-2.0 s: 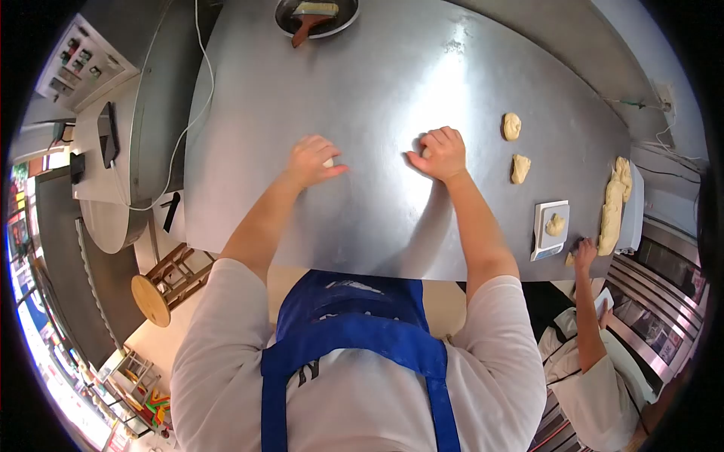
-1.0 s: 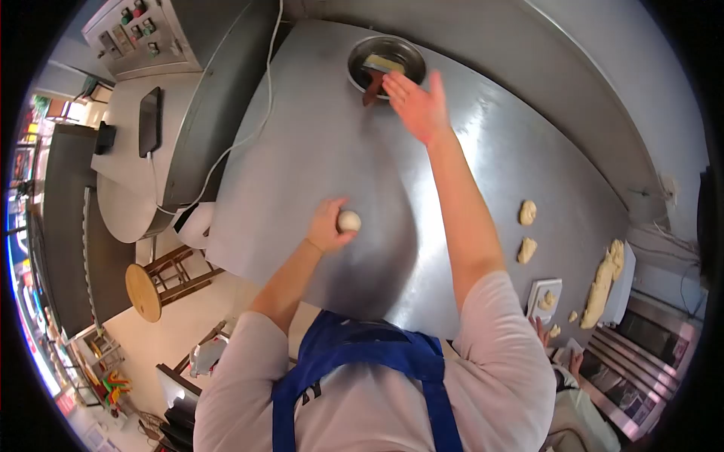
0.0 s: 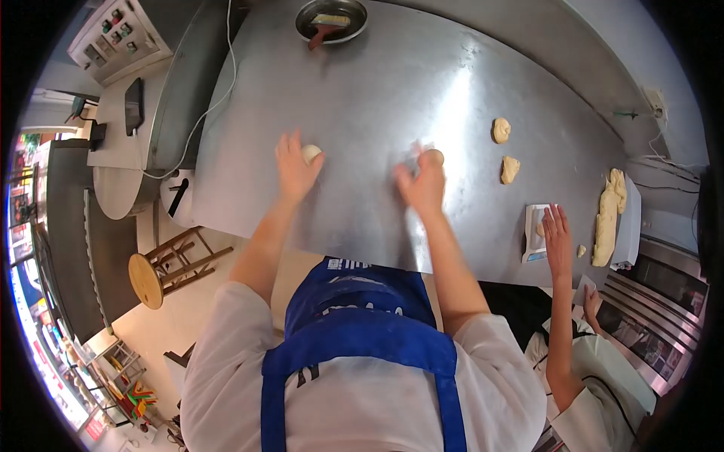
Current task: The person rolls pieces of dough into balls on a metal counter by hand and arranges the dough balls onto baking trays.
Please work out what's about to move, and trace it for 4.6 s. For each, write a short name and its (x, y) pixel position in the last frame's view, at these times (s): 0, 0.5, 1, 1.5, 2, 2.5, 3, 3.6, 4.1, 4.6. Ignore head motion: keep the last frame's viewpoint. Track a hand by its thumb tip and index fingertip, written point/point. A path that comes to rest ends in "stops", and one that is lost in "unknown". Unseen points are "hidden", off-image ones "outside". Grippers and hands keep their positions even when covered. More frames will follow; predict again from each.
smooth round dough ball: (310, 155) (312, 208) (316, 166) (316, 154) (323, 140) (319, 210) (313, 170) (314, 158) (314, 149) (345, 176)
smooth round dough ball: (434, 158) (435, 177) (435, 193) (428, 172) (422, 149) (428, 166) (435, 183) (438, 162) (441, 145) (447, 192)
left hand: (318, 147)/(293, 127) (325, 212)/(314, 198) (335, 172)/(326, 158) (334, 162)/(323, 150) (338, 141)/(329, 131) (334, 215)/(329, 196) (332, 165)/(320, 161) (340, 163)/(333, 154) (321, 137)/(318, 137) (322, 169)/(362, 152)
right hand: (398, 166)/(413, 151) (407, 226)/(417, 220) (429, 186)/(435, 182) (420, 169)/(426, 163) (411, 153)/(422, 129) (407, 222)/(418, 219) (426, 179)/(433, 175) (403, 153)/(412, 153) (432, 144)/(440, 127) (441, 185)/(450, 177)

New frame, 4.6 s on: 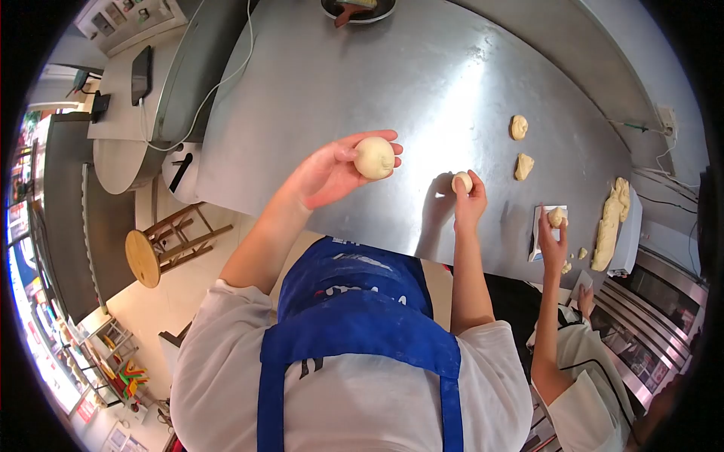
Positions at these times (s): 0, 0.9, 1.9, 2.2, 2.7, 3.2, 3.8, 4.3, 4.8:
smooth round dough ball: (374, 157) (343, 170) (345, 134) (338, 133) (327, 131) (377, 273) (335, 432) outside outside
smooth round dough ball: (462, 183) (461, 195) (453, 150) (451, 152) (448, 156) (365, 376) outside stops
left hand: (353, 147)/(393, 134) (350, 177)/(349, 159) (360, 136)/(354, 125) (364, 144)/(357, 135) (335, 135)/(335, 111) (395, 277)/(396, 271) (342, 437)/(342, 431) outside outside
right hand: (457, 175)/(466, 168) (455, 191)/(466, 183) (443, 149)/(454, 139) (420, 149)/(431, 149) (445, 161)/(453, 144) (359, 374)/(371, 374) (298, 451)/outside (276, 436)/(278, 444) (276, 439)/(277, 445)

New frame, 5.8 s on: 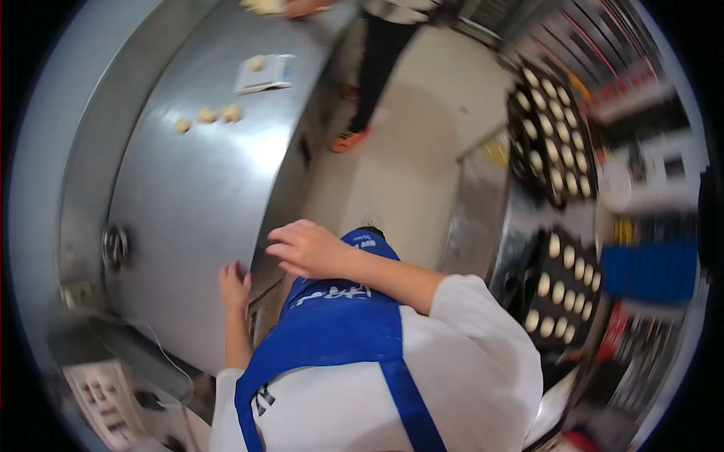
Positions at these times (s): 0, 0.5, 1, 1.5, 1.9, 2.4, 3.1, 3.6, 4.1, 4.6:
lumpy dough piece: (231, 113) (231, 116) (215, 188) (209, 262) (211, 258) (212, 259) (198, 262) (200, 263) (195, 259) (203, 261)
oblong dough piece: (207, 115) (207, 115) (207, 115) (204, 126) (226, 187) (210, 181) (190, 173) (190, 171) (195, 171) (197, 176)
left hand: (245, 272)/(234, 259) (242, 243)/(232, 241) (215, 161)/(226, 153) (194, 261)/(196, 260) (202, 255)/(194, 250) (199, 249)/(201, 253) (186, 249)/(188, 252) (194, 251)/(194, 257) (198, 246)/(192, 254) (205, 242)/(202, 252)
right hand: (284, 263)/(274, 249) (231, 122)/(225, 102) (206, 152)/(200, 150) (207, 128)/(202, 127) (227, 200)/(227, 197) (209, 205)/(206, 192) (192, 182)/(193, 173) stops

